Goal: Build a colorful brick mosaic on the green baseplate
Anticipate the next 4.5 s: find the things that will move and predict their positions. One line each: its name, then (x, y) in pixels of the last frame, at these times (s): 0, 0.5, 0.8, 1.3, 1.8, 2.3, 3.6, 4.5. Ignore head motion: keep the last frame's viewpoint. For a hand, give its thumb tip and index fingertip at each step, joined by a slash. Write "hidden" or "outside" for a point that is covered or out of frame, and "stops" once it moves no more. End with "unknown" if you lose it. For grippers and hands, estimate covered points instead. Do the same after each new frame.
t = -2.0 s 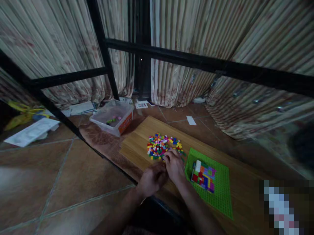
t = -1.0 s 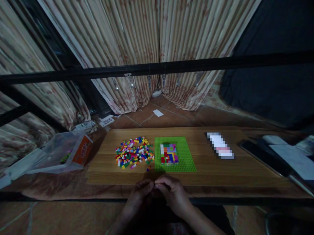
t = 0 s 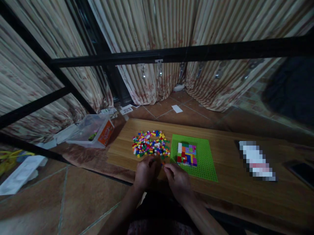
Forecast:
small purple brick: hidden hidden hidden hidden (157, 149) (196, 147) (195, 145) (192, 147)
right hand: (167, 168)/(163, 168) (155, 149)/(153, 150) (153, 147)/(152, 149) (152, 148)/(153, 149) (158, 150)/(156, 150) (198, 149)/(197, 150) (195, 144)/(195, 145) (196, 147)/(194, 147)

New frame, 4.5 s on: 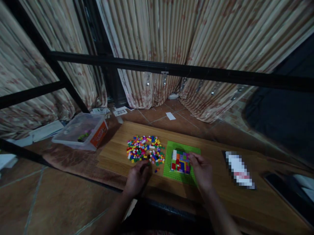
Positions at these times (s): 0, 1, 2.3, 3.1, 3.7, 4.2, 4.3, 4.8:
small magenta brick: hidden hidden hidden hidden (171, 174) (188, 189) (188, 187) (201, 158)
left hand: (147, 167)/(149, 163) (148, 168)/(151, 166) (148, 166)/(147, 169) (151, 168)/(146, 166) (160, 174)/(157, 171) (173, 183)/(168, 186) (173, 182)/(169, 186) (159, 169)/(156, 171)
right hand: (191, 155)/(188, 155) (153, 162)/(152, 161) (148, 166)/(147, 169) (153, 157)/(151, 158) (160, 173)/(155, 174) (173, 185)/(168, 187) (176, 185)/(170, 183) (194, 160)/(190, 158)

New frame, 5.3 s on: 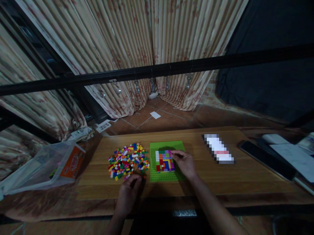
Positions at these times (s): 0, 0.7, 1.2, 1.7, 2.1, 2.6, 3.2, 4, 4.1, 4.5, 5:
green baseplate with brick mosaic: (169, 160) (169, 160) (169, 160) (169, 160) (169, 160) (169, 160) (169, 160) (169, 160) (169, 160) (169, 166) (173, 162)
small magenta brick: (171, 152) (171, 152) (171, 151) (170, 152) (169, 156) (167, 162) (167, 162) (167, 162) (167, 162) (167, 162) hidden
left hand: (142, 179)/(142, 182) (141, 179)/(142, 182) (141, 179)/(142, 183) (141, 180)/(142, 182) (144, 181)/(144, 180) (124, 188)/(126, 181) (125, 184)/(128, 182) (127, 187)/(127, 187) (128, 187)/(127, 187) (137, 181)/(138, 180) (167, 165)/(171, 166)
right hand: (171, 154)/(170, 153) (172, 153)/(171, 152) (171, 152)/(171, 152) (170, 153)/(171, 153) (167, 156)/(166, 155) (141, 188)/(138, 192) (134, 182)/(129, 180) (134, 172)/(132, 173) (135, 169)/(131, 169) (159, 183)/(154, 179) (169, 184)/(164, 176)

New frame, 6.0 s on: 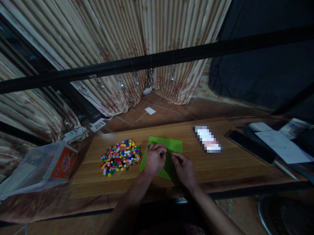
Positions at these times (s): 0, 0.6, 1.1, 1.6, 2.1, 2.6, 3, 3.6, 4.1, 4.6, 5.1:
small green brick: hidden hidden hidden hidden hidden hidden hidden (123, 181) (138, 197) (151, 186) (162, 164)
small yellow brick: hidden hidden hidden hidden hidden hidden hidden hidden (136, 198) (141, 192) (124, 181)
left hand: (164, 154)/(167, 154) (153, 153)/(150, 145) (154, 158)/(150, 146) (155, 158)/(153, 146) (154, 159)/(150, 148) (106, 181)/(106, 174) (109, 180)/(111, 175) (121, 185)/(125, 181) (139, 201)/(140, 204) (142, 194)/(143, 199) (128, 184)/(128, 184)
right hand: (173, 157)/(170, 155) (165, 150)/(165, 150) (165, 150)/(165, 150) (164, 150)/(166, 150) (167, 151)/(169, 150) (146, 179)/(146, 175) (141, 193)/(138, 192) (136, 193)/(135, 187) (138, 200)/(136, 201) (152, 186)/(150, 181) (161, 167)/(161, 164)

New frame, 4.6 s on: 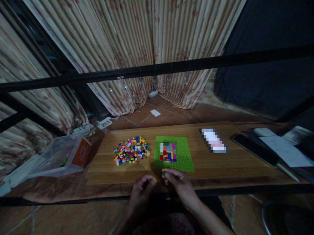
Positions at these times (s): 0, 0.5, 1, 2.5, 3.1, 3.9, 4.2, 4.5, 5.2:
small green brick: (164, 174) (173, 157) (177, 153) (168, 147) (168, 145) hidden hidden hidden hidden
small yellow brick: (155, 180) (138, 170) (136, 169) (136, 169) (137, 170) (163, 175) (176, 165) (180, 158) (173, 148)
left hand: (156, 180)/(155, 186) (141, 173)/(140, 174) (138, 171)/(136, 172) (138, 170)/(136, 171) (138, 172)/(138, 172) (164, 179)/(165, 180) (158, 172)/(156, 160) (159, 172)/(159, 162) (161, 170)/(164, 167)
right hand: (165, 173)/(162, 171) (173, 159)/(172, 157) (179, 153)/(176, 151) (168, 149)/(170, 145) (168, 148)/(170, 144) (164, 178)/(160, 178) (179, 165)/(176, 164) (183, 159)/(179, 157) (174, 148)/(172, 148)

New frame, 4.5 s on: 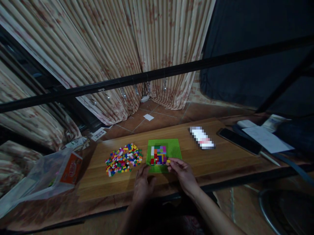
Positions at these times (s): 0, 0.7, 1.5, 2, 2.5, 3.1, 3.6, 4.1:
small yellow brick: (168, 161) (163, 151) (162, 151) hidden hidden hidden hidden hidden
small orange brick: hidden hidden hidden hidden hidden hidden (145, 183) (154, 195)
left hand: (152, 178)/(151, 167) (153, 176)/(156, 172) (154, 176)/(156, 173) (153, 179)/(155, 173) (122, 179)/(125, 175) (126, 174)/(129, 174) (145, 184)/(146, 185) (156, 197)/(154, 196)
right hand: (171, 162)/(168, 160) (164, 151)/(162, 151) (162, 151)/(163, 150) (162, 151)/(163, 151) (178, 153)/(179, 152) (178, 155)/(178, 154) (165, 170)/(164, 168) (154, 192)/(155, 195)

